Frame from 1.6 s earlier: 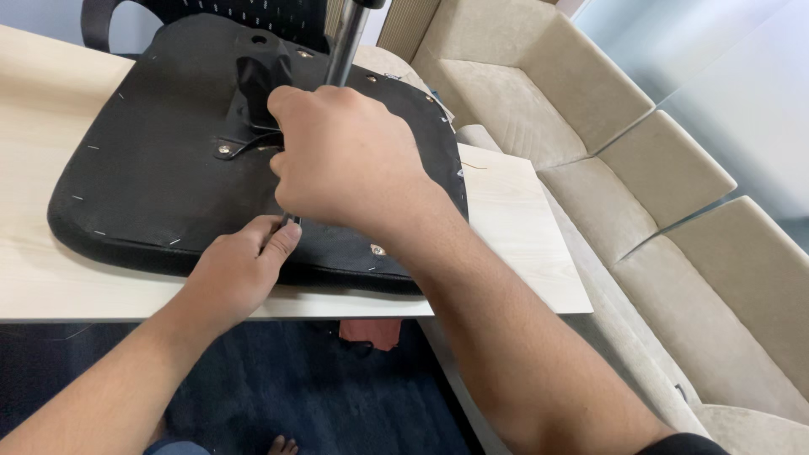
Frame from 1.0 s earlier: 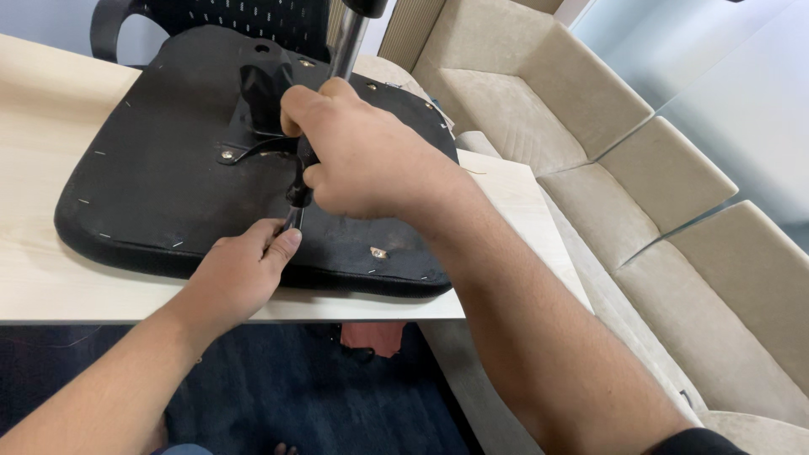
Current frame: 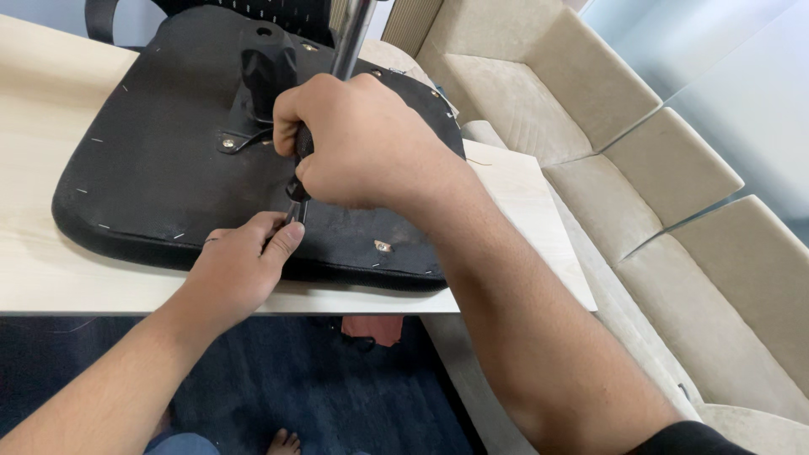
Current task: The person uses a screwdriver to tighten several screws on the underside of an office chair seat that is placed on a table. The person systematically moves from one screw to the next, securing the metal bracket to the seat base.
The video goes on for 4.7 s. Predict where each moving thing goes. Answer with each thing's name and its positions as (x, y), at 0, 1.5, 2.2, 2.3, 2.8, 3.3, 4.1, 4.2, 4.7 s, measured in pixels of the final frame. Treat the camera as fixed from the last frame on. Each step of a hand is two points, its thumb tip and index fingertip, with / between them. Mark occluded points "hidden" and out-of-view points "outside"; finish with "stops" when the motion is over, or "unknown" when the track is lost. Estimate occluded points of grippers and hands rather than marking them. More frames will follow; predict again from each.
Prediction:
black-handled screwdriver: (301, 171) (303, 180) (301, 171) (301, 174) (300, 171) (298, 169) (293, 168) (292, 167) (284, 169)
left hand: (299, 228)/(287, 225) (301, 217)/(287, 182) (316, 181)/(316, 180) (329, 196)/(310, 184) (325, 193)/(313, 184) (313, 189)/(305, 166) (327, 181)/(307, 166) (322, 186)/(307, 179) (305, 183)/(299, 173)
right hand: (328, 167)/(293, 149) (285, 142)/(320, 125) (289, 150)/(320, 145) (294, 140)/(317, 136) (310, 170)/(315, 150) (309, 162)/(322, 153) (311, 156)/(318, 139) stops

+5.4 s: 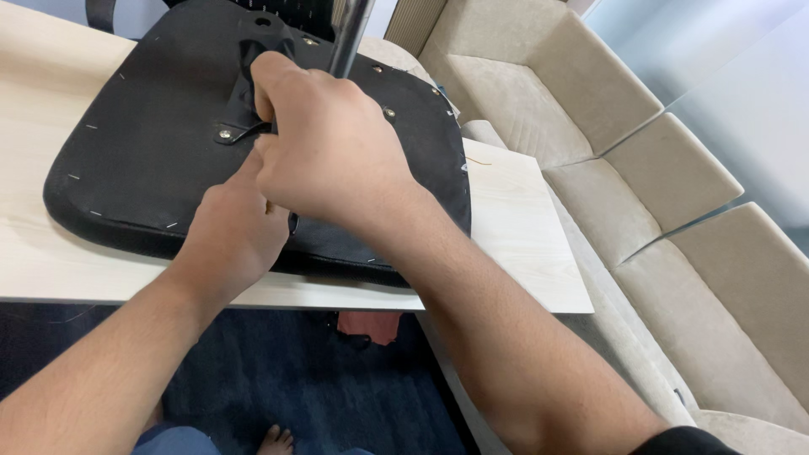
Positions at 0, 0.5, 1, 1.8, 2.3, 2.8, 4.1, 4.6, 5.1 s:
black-handled screwdriver: (278, 162) (287, 165) (281, 158) (286, 164) (279, 158) (285, 160) (286, 166) (294, 165) (267, 171)
left hand: (284, 194)/(278, 156) (309, 180)/(294, 170) (305, 177)/(289, 165) (299, 182)/(289, 167) (284, 184)/(283, 161) (298, 180)/(288, 183) (258, 220)/(277, 215) (250, 226)/(270, 212) (271, 242)/(275, 222)
right hand: (276, 145)/(282, 120) (264, 157)/(272, 112) (282, 151)/(289, 114) (278, 157)/(275, 111) (268, 144)/(269, 95) (276, 156)/(270, 100) (272, 139)/(300, 85) (297, 149)/(299, 85) (262, 166)/(247, 99)

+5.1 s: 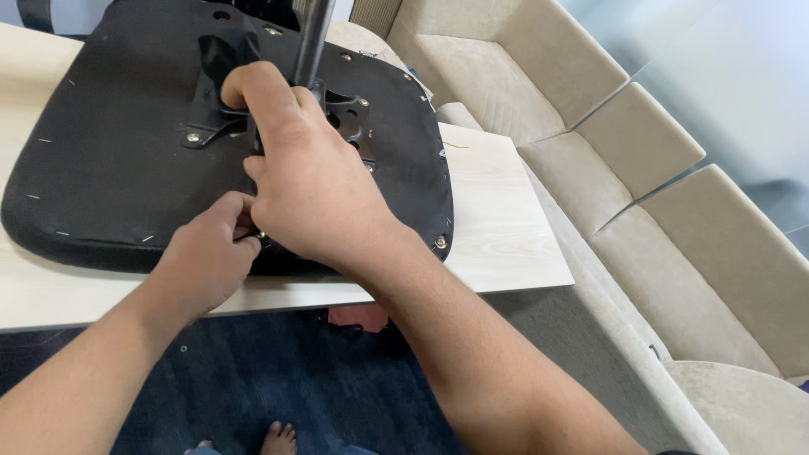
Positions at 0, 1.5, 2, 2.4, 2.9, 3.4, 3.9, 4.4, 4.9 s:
black-handled screwdriver: (257, 167) (274, 181) (266, 176) (266, 180) (262, 171) (257, 168) (255, 165) stops
left hand: (261, 237)/(263, 216) (255, 250)/(268, 219) (255, 245)/(268, 225) (267, 231)/(265, 235) (243, 232)/(251, 238) (254, 224)/(253, 222) (257, 221)/(253, 229) (244, 218)/(233, 232) (257, 224)/(251, 233)
right hand: (251, 161)/(231, 94) (291, 176)/(298, 164) (273, 165)/(291, 161) (277, 179)/(274, 160) (315, 167)/(260, 143) (279, 165)/(263, 138) (281, 161)/(247, 130) (211, 179)/(156, 112) (271, 157)/(223, 117)

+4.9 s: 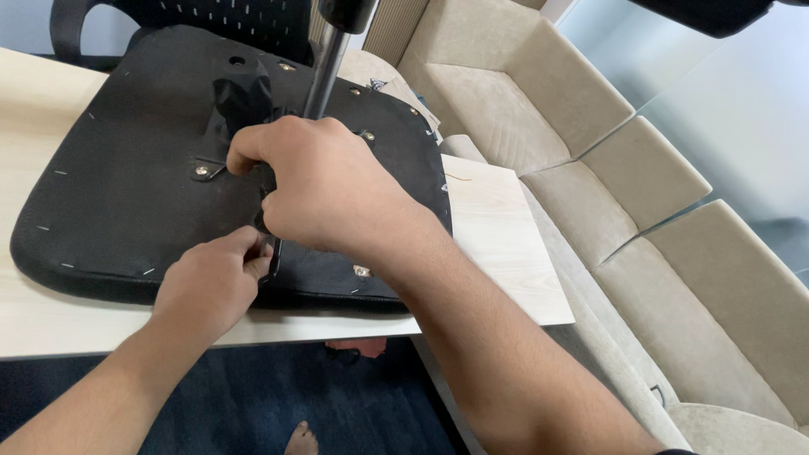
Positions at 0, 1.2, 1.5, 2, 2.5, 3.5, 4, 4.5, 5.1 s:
black-handled screwdriver: (267, 209) (280, 198) (301, 203) (284, 221) (273, 207) (252, 193) (284, 209) (282, 222) (273, 216)
left hand: (268, 258)/(261, 266) (263, 260)/(260, 269) (266, 260)/(262, 264) (244, 262)/(249, 262) (240, 271)/(251, 241) (245, 261)/(255, 249) (260, 264)/(256, 268) (262, 261)/(258, 257) (261, 265)/(260, 255)
right hand: (285, 204)/(242, 165) (264, 195)/(263, 160) (290, 175)/(309, 149) (258, 218)/(256, 171) (250, 210)/(251, 154) (243, 211)/(221, 117) (298, 206)/(285, 148) (273, 211)/(294, 183) (252, 192)/(287, 170)

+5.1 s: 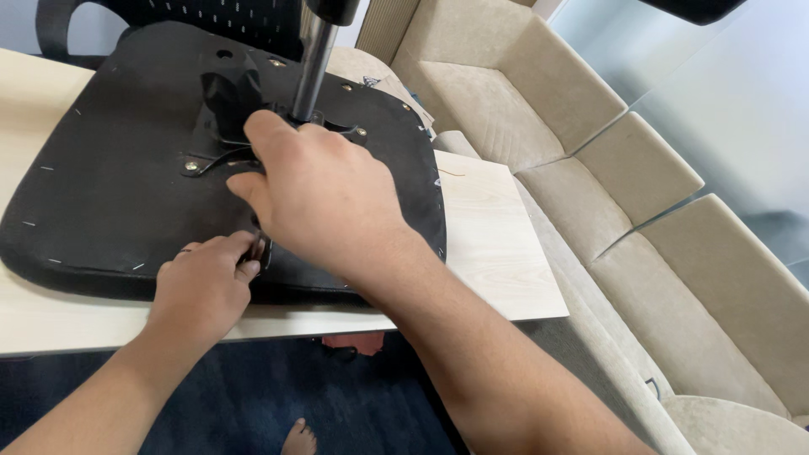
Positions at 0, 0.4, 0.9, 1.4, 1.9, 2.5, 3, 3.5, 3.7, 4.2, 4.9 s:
black-handled screwdriver: (262, 209) (252, 203) (243, 196) (234, 189) (225, 182) (220, 195) (236, 187) (258, 197) (255, 197) (232, 203) (237, 198)
left hand: (254, 261)/(254, 252) (256, 269)/(255, 250) (256, 278)/(249, 274) (252, 274)/(245, 282) (248, 262)/(247, 274) (248, 260)/(242, 277) (250, 260)/(250, 266) (250, 260)/(253, 254) (249, 262)/(252, 255) (247, 263)/(240, 269) (251, 268)/(250, 261)
right hand: (240, 185)/(274, 164) (248, 196)/(248, 159) (216, 216)/(187, 186) (187, 197)/(173, 162) (220, 188)/(178, 127) (212, 205)/(191, 166) (225, 203)/(203, 146) (238, 182)/(208, 132) (224, 179)/(232, 147) (234, 210)/(236, 182) (248, 198)/(231, 155)

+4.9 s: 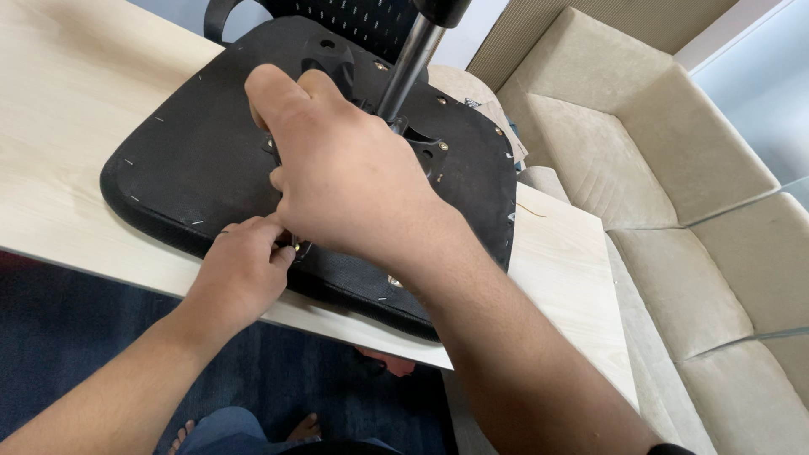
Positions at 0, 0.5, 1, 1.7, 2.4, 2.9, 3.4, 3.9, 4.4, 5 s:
black-handled screwdriver: (281, 171) (305, 179) (289, 182) (289, 185) (302, 185) (310, 182) (308, 178) (292, 176) (313, 181) (318, 175)
right hand: (293, 173)/(286, 126) (303, 168)/(314, 123) (281, 181)/(283, 130) (271, 166)/(289, 127) (285, 163)/(307, 126) (312, 164)/(294, 109) (291, 141)/(316, 114) (291, 177)/(294, 146) (309, 164)/(321, 118) (306, 160)/(353, 145)

